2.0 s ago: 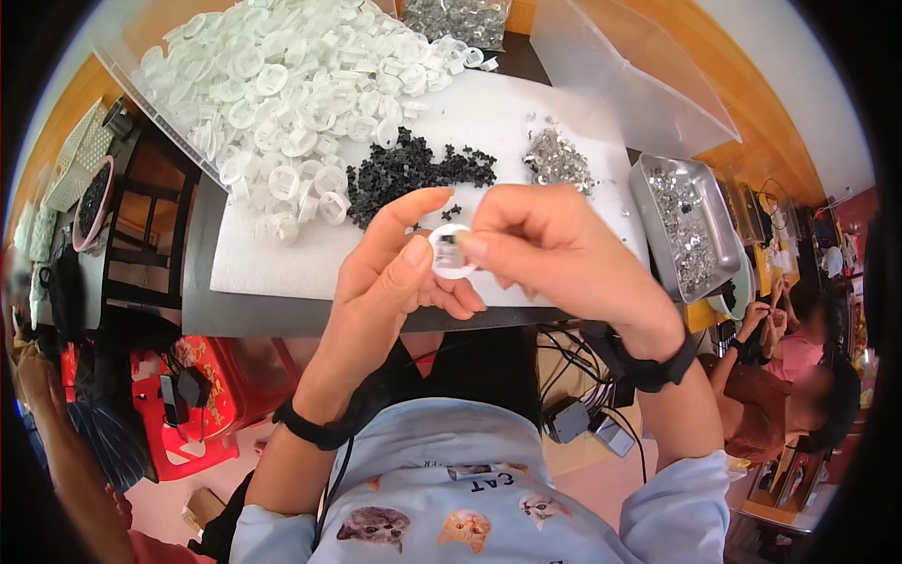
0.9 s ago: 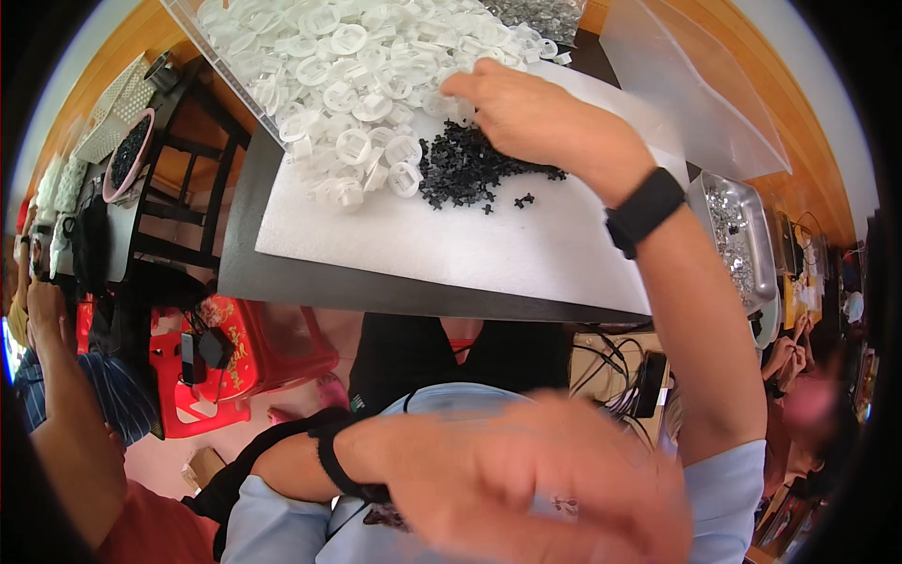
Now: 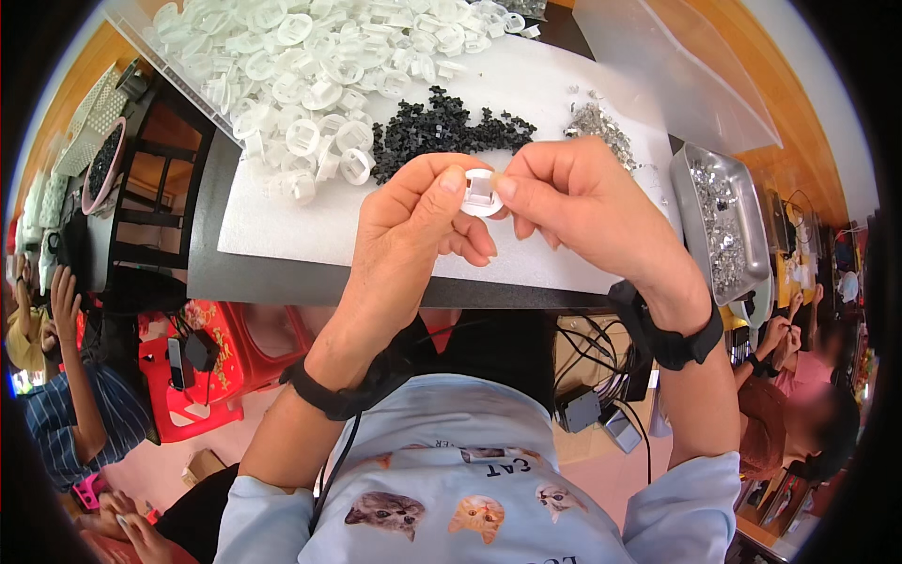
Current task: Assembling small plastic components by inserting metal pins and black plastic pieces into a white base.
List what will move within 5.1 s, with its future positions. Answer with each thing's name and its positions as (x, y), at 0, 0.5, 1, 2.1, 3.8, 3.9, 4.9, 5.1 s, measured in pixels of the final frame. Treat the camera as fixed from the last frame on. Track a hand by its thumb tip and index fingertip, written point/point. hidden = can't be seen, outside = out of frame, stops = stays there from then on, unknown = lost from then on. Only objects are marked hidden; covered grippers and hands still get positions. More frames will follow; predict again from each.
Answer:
white round plastic base: (481, 192) (479, 197) (500, 187) (496, 200) stops
small silver metal pin: hidden hidden hidden (597, 195) (511, 209) (505, 207) (497, 208) (496, 205)
left hand: (451, 171)/(485, 166) (464, 195)/(485, 181) (465, 169)/(495, 170) (465, 183)/(492, 180) (470, 190)/(496, 188) (471, 189)/(497, 188) (473, 180)/(497, 184) (475, 180)/(498, 182)
right hand: (496, 183)/(516, 222) (509, 213)/(506, 248) (614, 182)/(601, 174) (608, 205)/(590, 190) (539, 210)/(545, 218) (533, 212)/(539, 221) (521, 222)/(515, 207) (522, 222)/(515, 205)

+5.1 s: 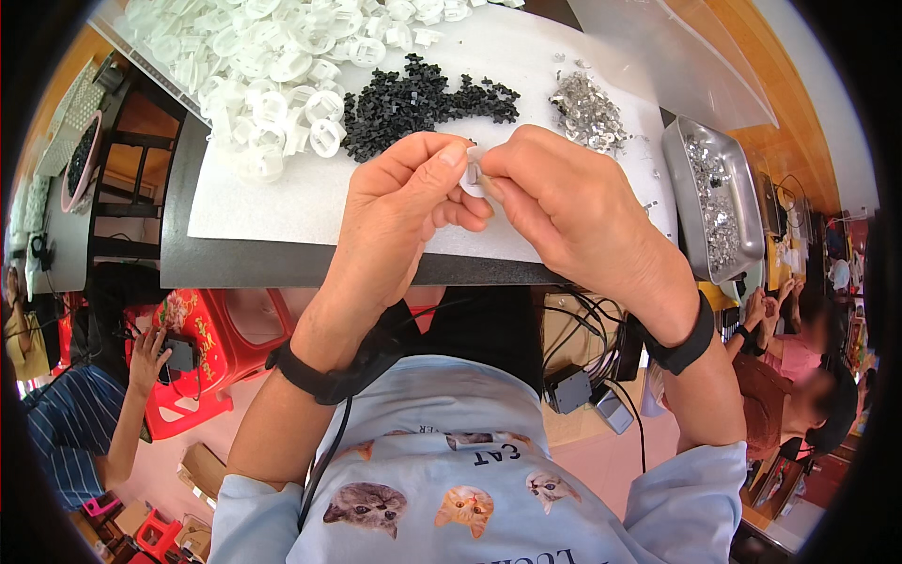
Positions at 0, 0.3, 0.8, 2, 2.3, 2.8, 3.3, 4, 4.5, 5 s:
white round plastic base: (474, 172) (470, 167) (474, 169) (471, 171) (473, 172) (466, 176) (471, 179) (475, 191) (486, 203) (484, 198)
small silver metal pin: (476, 173) (470, 169) (475, 170) hidden hidden (469, 176) (473, 180) (481, 194) stops
left hand: (453, 146)/(479, 150) (445, 146)/(474, 147) (440, 147)/(473, 145) (455, 161)/(474, 154) (461, 165)/(477, 156) (444, 164)/(470, 158) (447, 164)/(471, 162) (456, 170)/(479, 182) (464, 177)/(487, 194) (464, 177)/(487, 191)
right hand: (506, 191)/(498, 173) (517, 194)/(493, 169) (510, 191)/(500, 177) (490, 182)/(486, 186) (487, 182)/(482, 179) (494, 225)/(485, 198) (503, 232)/(486, 191) (521, 232)/(491, 176) (509, 74)/(500, 75) (510, 71)/(504, 73)

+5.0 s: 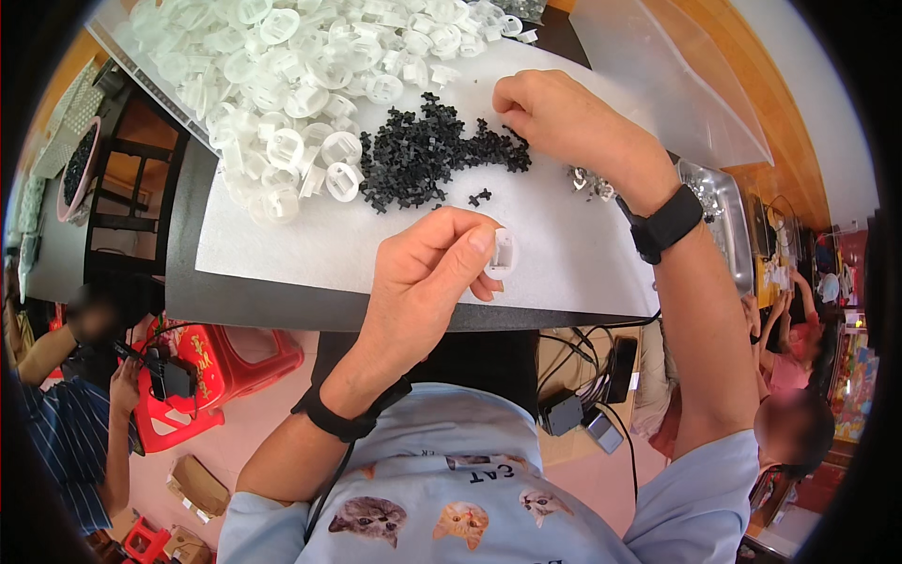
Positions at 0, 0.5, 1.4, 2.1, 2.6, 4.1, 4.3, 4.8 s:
white round plastic base: (500, 252) (497, 248) (488, 238) (489, 239) (437, 205) (463, 242) (504, 272) (511, 277)
small silver metal pin: (500, 254) (499, 248) (485, 239) (486, 240) (433, 208) (458, 242) (502, 273) (508, 277)
small black plastic piece: hidden (513, 114) (533, 198) (524, 210) hidden (523, 212) (533, 221) (518, 232)
left hand: (483, 233)/(502, 244) (476, 225)/(499, 234) (454, 210)/(486, 212) (458, 212)/(490, 218) (389, 189)/(440, 191) (427, 209)/(470, 213) (486, 233)/(519, 238) (502, 240)/(523, 248)
right hand: (523, 113)/(516, 115) (528, 122)/(520, 111) (537, 192)/(535, 203) (535, 208)/(524, 212) (516, 217)/(507, 223) (540, 206)/(527, 213) (550, 210)/(538, 220) (540, 239)/(542, 240)

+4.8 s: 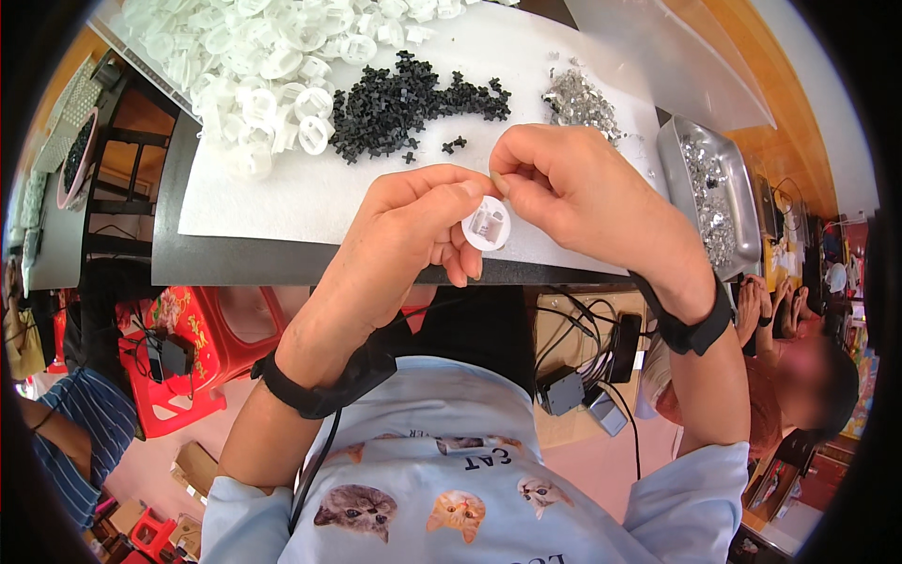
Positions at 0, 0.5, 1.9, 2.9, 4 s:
white round plastic base: (486, 223) (483, 219) (481, 216) (471, 217) (465, 206)
small silver metal pin: (483, 223) (480, 219) (478, 216) (468, 216) (460, 206)
small black plastic piece: (493, 176) (505, 165) (497, 160) (469, 155) (491, 157)
left hand: (472, 180)/(500, 194) (466, 175)/(502, 190) (463, 174)/(492, 169) (451, 176)/(480, 168) (437, 167)/(474, 178)
right hand: (518, 182)/(521, 186) (520, 165)/(506, 172) (513, 163)/(507, 164) (488, 161)/(483, 162) (510, 161)/(509, 166)

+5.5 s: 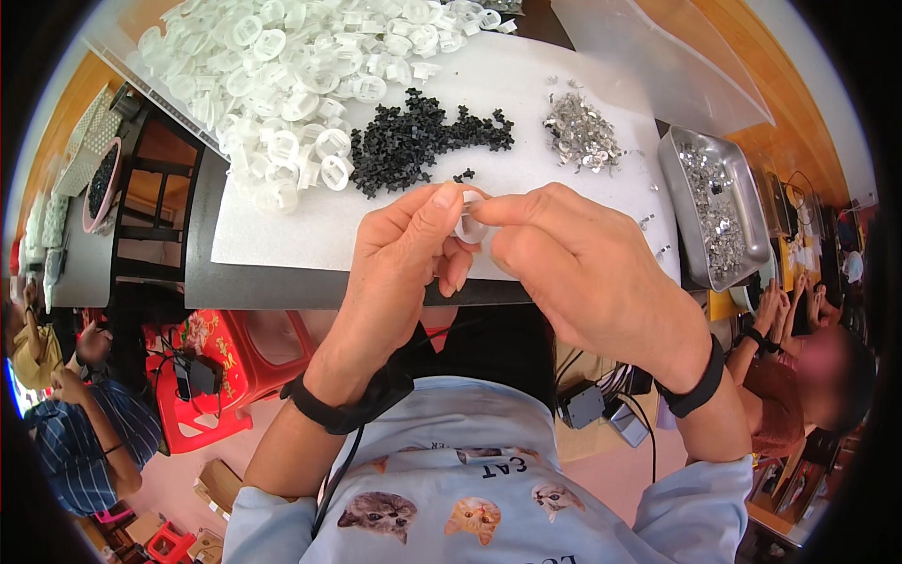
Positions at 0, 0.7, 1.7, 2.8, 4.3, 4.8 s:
white round plastic base: (471, 217) (475, 219) (462, 212) (448, 204) (447, 223) (440, 217)
left hand: (443, 182)/(486, 202) (446, 181)/(495, 204) (425, 171)/(467, 221) (408, 175)/(458, 215) (429, 206)/(471, 199) (426, 219)/(464, 196)
right hand: (525, 267)/(524, 253) (519, 255)/(521, 247) (490, 208)/(491, 196) (490, 231)/(482, 214) (462, 215)/(469, 229) (466, 217)/(474, 225)

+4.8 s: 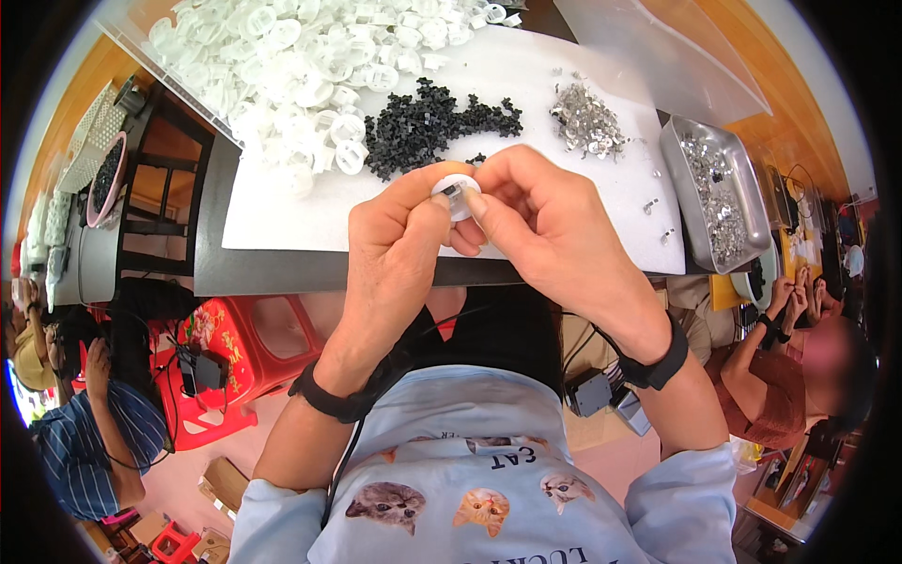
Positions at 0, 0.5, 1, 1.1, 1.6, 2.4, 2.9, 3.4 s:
white round plastic base: (455, 196) (462, 198) (479, 192) (481, 190) (479, 197) (478, 173) (453, 163) (444, 166)
small black plastic piece: (452, 190) (456, 195) (472, 191) (473, 190) (472, 194) (473, 171) (450, 160) hidden
left hand: (442, 198)/(477, 177) (450, 201)/(479, 178) (466, 209)/(487, 171) (468, 207)/(488, 170) (461, 214)/(480, 168) (469, 191)/(479, 149) (435, 168)/(447, 136) (432, 170)/(450, 143)
right hand: (481, 195)/(488, 204) (473, 200)/(485, 212) (487, 193)/(487, 194) (489, 194)/(493, 194) (492, 202)/(506, 203) (486, 177)/(488, 171) (486, 172)/(488, 169) (462, 165)/(468, 167)

